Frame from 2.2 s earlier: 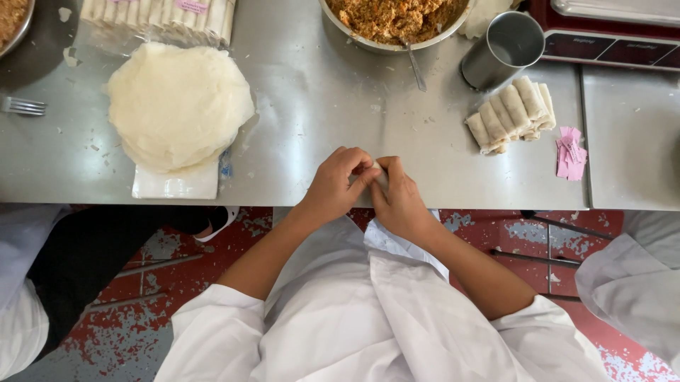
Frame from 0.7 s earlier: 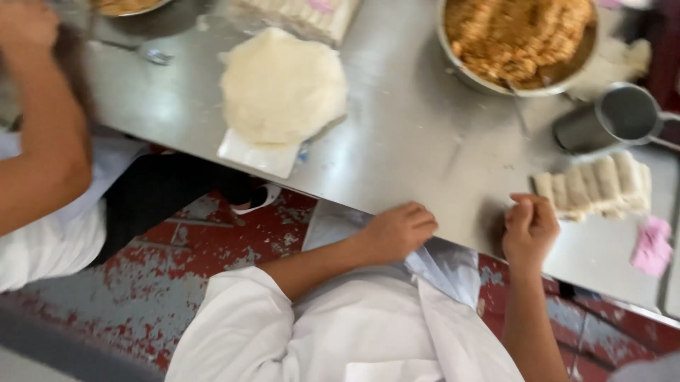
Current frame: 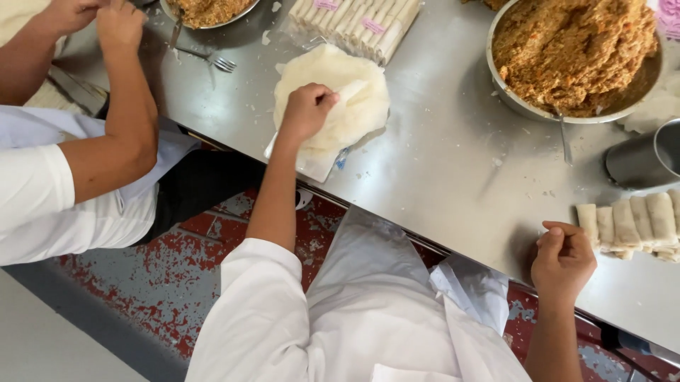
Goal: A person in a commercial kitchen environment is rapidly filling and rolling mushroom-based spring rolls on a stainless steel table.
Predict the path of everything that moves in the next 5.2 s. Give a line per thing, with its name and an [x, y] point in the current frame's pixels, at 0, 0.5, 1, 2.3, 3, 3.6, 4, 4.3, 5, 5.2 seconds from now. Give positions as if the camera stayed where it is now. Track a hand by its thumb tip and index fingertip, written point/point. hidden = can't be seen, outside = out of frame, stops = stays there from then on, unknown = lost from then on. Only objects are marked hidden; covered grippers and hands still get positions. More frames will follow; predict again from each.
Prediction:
metal fork: [564, 136] [564, 136] [564, 136] [564, 136] [564, 136] [564, 136] [564, 136] [564, 136] [584, 135] [599, 127]
thin spring roll wrapper: [345, 95] [330, 66] [350, 74] [483, 193] [541, 206] [479, 222] [473, 221] [471, 221] [481, 221] [480, 222]
left hand: [337, 96]/[336, 103] [312, 69]/[319, 71] [358, 77]/[353, 84] [468, 151]/[477, 168] [544, 177]/[567, 186] [462, 167]/[487, 164] [441, 234]/[455, 239] [460, 245]/[455, 200] [465, 260]/[466, 204] [446, 260]/[470, 211]
right hand: [560, 229]/[546, 228] [558, 229]/[545, 227] [559, 230]/[547, 227] [522, 257]/[538, 237] [503, 226]/[516, 200] [637, 175]/[661, 159] [629, 154]/[647, 155] [471, 218]/[479, 191] [568, 112]/[576, 111] [580, 111]/[583, 110]

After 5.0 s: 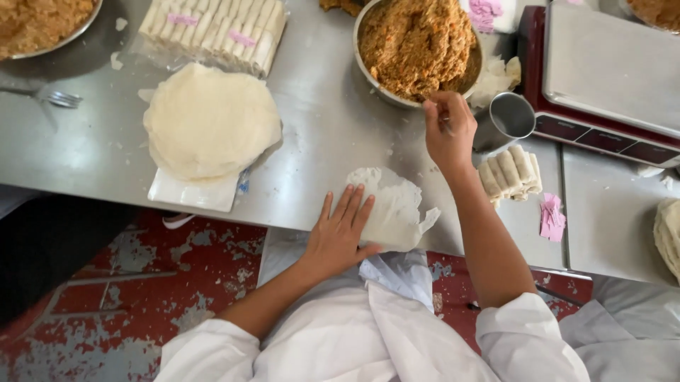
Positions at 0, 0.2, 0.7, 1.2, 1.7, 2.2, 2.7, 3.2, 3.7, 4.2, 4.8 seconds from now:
metal fork: [443, 117] [451, 108] [464, 90] [419, 108] [432, 190] [459, 214] [450, 140] [435, 123] stops
thin spring roll wrapper: [389, 209] [388, 209] [388, 212] [386, 211] [379, 214] [380, 213] [389, 206] [382, 200] [383, 205] [382, 202] [383, 194]
left hand: [385, 248]/[372, 197] [370, 252]/[377, 203] [354, 239]/[377, 205] [352, 239]/[376, 204] [367, 240]/[358, 243] [356, 234]/[367, 240] [385, 215]/[378, 212] [377, 211]/[372, 214] [365, 213]/[360, 209] [342, 209]/[353, 205] [374, 211]/[384, 207]
right hand: [427, 100]/[432, 98] [435, 98]/[438, 97] [474, 91]/[471, 91] [423, 105]/[414, 100] [456, 187]/[446, 188] [481, 207]/[473, 211] [468, 150]/[461, 140] [385, 217]/[385, 210] [409, 222]/[422, 225] [410, 230]/[408, 213] [376, 219]/[380, 211]

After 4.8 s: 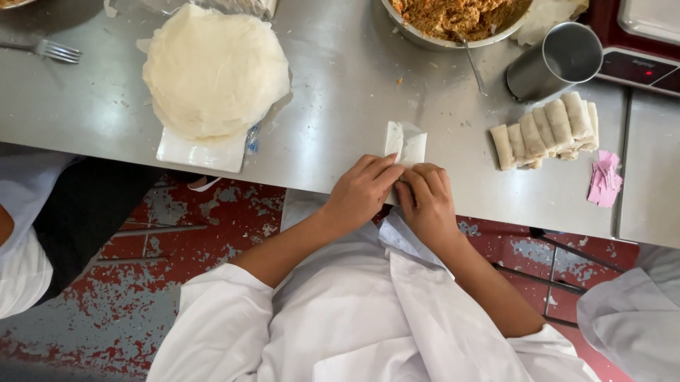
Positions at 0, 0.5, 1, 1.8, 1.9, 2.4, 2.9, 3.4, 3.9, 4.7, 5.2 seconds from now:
thin spring roll wrapper: [405, 154] [406, 154] [408, 156] [409, 141] [409, 142] [411, 132] [408, 168] [402, 174] [448, 178] [518, 140] [518, 140]
left hand: [393, 174]/[405, 169] [399, 177]/[411, 161] [408, 157]/[398, 159] [400, 130]/[402, 135] [400, 133]/[400, 137] [395, 120]/[402, 120] [404, 168]/[394, 170] [395, 179]/[400, 164] [414, 180]/[406, 159] [399, 176]/[379, 189] [381, 161]/[384, 164]
right hand: [397, 182]/[401, 173] [404, 185]/[405, 175] [419, 159]/[426, 161] [426, 129]/[436, 133] [425, 134]/[429, 137] [421, 121]/[432, 124] [409, 174]/[414, 162] [401, 187]/[412, 158] [435, 181]/[455, 164] [443, 153]/[435, 152] [441, 155]/[433, 154]

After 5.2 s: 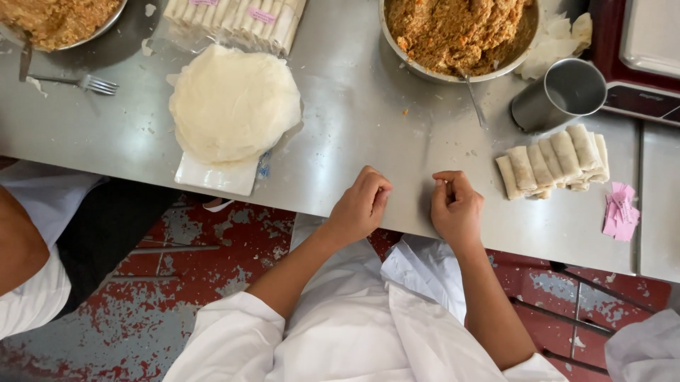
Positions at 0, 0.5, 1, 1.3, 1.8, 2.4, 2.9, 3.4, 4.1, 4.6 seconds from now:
metal fork: [475, 101] [475, 101] [475, 101] [475, 101] [475, 101] [475, 101] [475, 101] [475, 101] [484, 89] [511, 70]
thin spring roll wrapper: hidden [231, 106] [240, 101] [227, 111] [311, 159] [439, 171] [411, 188] [405, 192] [409, 193] [410, 196]
left hand: [384, 188]/[386, 190] [320, 134]/[318, 151] [244, 100]/[242, 103] [223, 129]/[215, 132] [319, 127]/[330, 122] [400, 173]/[393, 176] [401, 224]/[409, 231] [407, 226]/[388, 179] [407, 228]/[402, 192] [377, 221]/[405, 198]
right hand: [444, 183]/[436, 181] [442, 183]/[434, 183] [443, 182]/[435, 182] [442, 183]/[434, 182] [434, 186]/[438, 172] [504, 165]/[489, 156] [521, 111]/[548, 116] [407, 187]/[406, 158] [488, 86]/[492, 82] [534, 71]/[525, 68]

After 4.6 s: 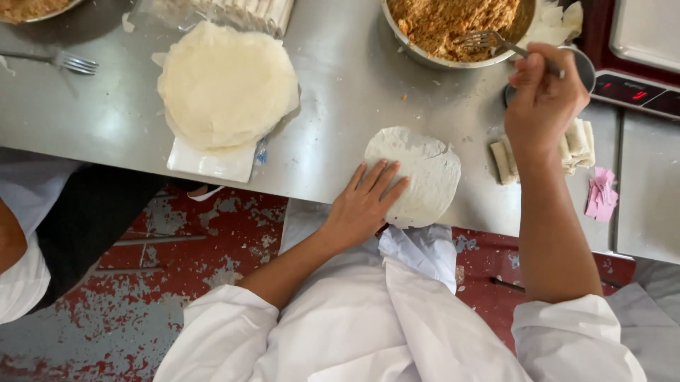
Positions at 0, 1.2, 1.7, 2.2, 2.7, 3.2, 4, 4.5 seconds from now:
metal fork: [517, 51] [478, 132] [539, 89] [433, 83] stops
thin spring roll wrapper: [411, 177] [411, 175] [415, 161] stops
left hand: [376, 203]/[405, 180] [385, 202]/[383, 217] [399, 177]/[394, 173] [403, 180]/[400, 180] [375, 167]/[373, 163] [366, 172]/[376, 169] [399, 183]/[409, 171] [402, 162]/[402, 167]
right hand: [539, 53]/[529, 49] [514, 125]/[498, 131] [559, 96]/[546, 85] [413, 186]/[413, 178] [448, 182]/[454, 183] [446, 184]/[449, 179] [417, 189]/[422, 179] [428, 171]/[427, 172]

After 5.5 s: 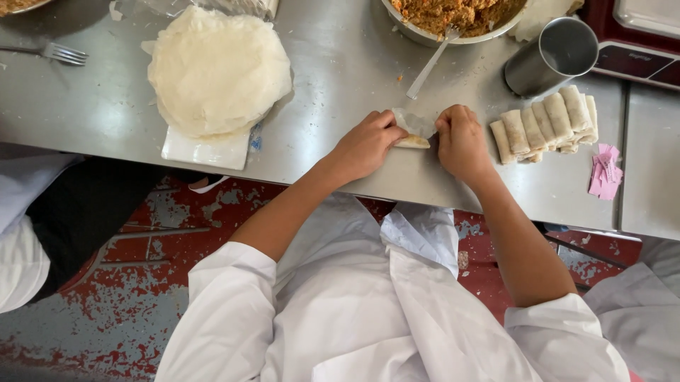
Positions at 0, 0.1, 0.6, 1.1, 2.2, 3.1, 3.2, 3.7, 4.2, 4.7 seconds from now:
thin spring roll wrapper: [411, 136] [411, 136] [409, 134] [408, 123] [403, 172] [537, 120] [539, 115] [534, 126] stops
thin spring roll wrapper: hidden hidden hidden hidden hidden hidden hidden [215, 73] [230, 67] [378, 191]
left hand: [401, 138]/[402, 140] [401, 138]/[402, 141] [397, 129]/[402, 126] [399, 124]/[399, 120] [400, 179]/[391, 163] [394, 164]/[396, 147] [393, 162]/[398, 148] [370, 146]/[379, 131] [231, 69]/[234, 73] [371, 127]/[377, 139]
right hand: [440, 123]/[444, 126] [437, 121]/[438, 124] [422, 128]/[428, 127] [414, 126]/[428, 123] [415, 173]/[420, 167] [514, 126]/[538, 112] [527, 124]/[552, 118] [430, 154]/[424, 149] [427, 156]/[418, 156] [441, 195]/[392, 164]

